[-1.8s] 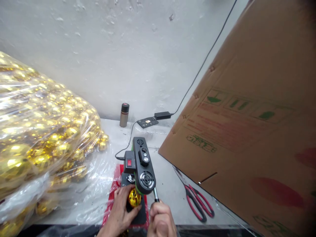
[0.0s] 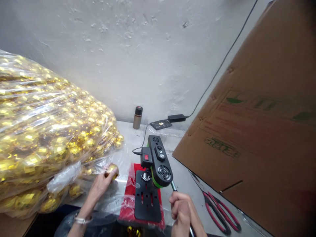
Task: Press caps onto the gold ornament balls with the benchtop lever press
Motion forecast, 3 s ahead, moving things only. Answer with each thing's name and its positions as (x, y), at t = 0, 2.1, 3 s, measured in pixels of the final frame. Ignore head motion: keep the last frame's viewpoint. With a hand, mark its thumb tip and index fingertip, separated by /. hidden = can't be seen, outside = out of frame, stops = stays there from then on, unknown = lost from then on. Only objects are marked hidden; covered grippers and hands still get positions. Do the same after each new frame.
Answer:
press lever handle: (175, 191) hidden (171, 198)
gold ornament ball: (113, 171) (149, 196) (149, 197)
left hand: (115, 167)/(115, 166) (153, 203)/(148, 189) (152, 202)/(148, 187)

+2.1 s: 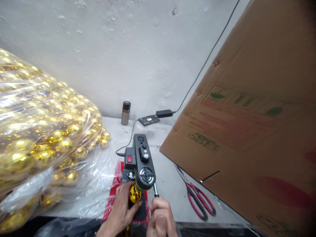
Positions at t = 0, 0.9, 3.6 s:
left hand: (139, 200)/(134, 186) (138, 199)/(134, 184) (104, 174)/(105, 173)

